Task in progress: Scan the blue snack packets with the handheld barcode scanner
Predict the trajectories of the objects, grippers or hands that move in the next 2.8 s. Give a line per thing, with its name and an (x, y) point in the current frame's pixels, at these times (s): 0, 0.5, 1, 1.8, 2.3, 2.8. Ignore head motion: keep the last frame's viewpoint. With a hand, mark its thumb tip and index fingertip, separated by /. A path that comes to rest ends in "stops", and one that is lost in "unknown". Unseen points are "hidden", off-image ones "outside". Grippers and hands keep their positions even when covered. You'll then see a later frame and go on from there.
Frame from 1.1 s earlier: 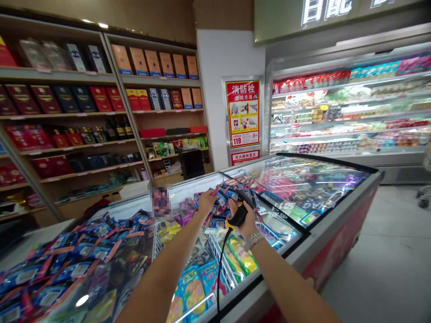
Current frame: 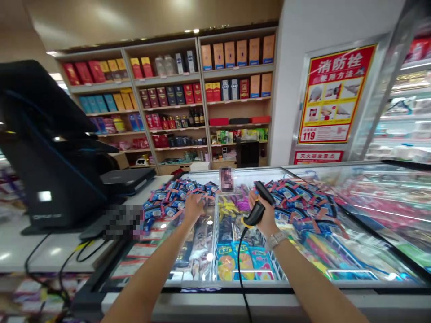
black and yellow barcode scanner: (259, 206) (222, 217) (220, 218) (226, 217) (222, 220) (266, 211)
blue snack packet: hidden hidden (203, 207) (201, 203) (201, 204) (236, 201)
left hand: (201, 202)/(204, 198) (198, 205)/(201, 203) (204, 207)/(199, 198) (201, 202)/(197, 210) (200, 202)/(198, 207) (236, 202)/(233, 204)
right hand: (257, 197)/(258, 193) (219, 207)/(220, 206) (216, 207)/(216, 206) (219, 210)/(220, 213) (215, 215)/(218, 222) (265, 202)/(266, 202)

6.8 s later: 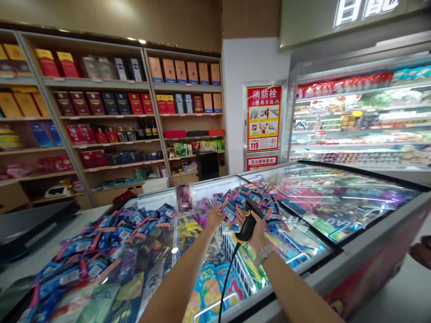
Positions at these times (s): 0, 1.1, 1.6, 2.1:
black and yellow barcode scanner: (249, 223) (190, 235) (179, 245) (175, 251)
left hand: (228, 212)/(228, 208) (154, 233)/(154, 225) (148, 249)/(152, 236) (156, 244)/(147, 243)
right hand: (249, 211)/(246, 211) (188, 224)/(189, 225) (175, 233)/(174, 235) (169, 239)/(168, 240)

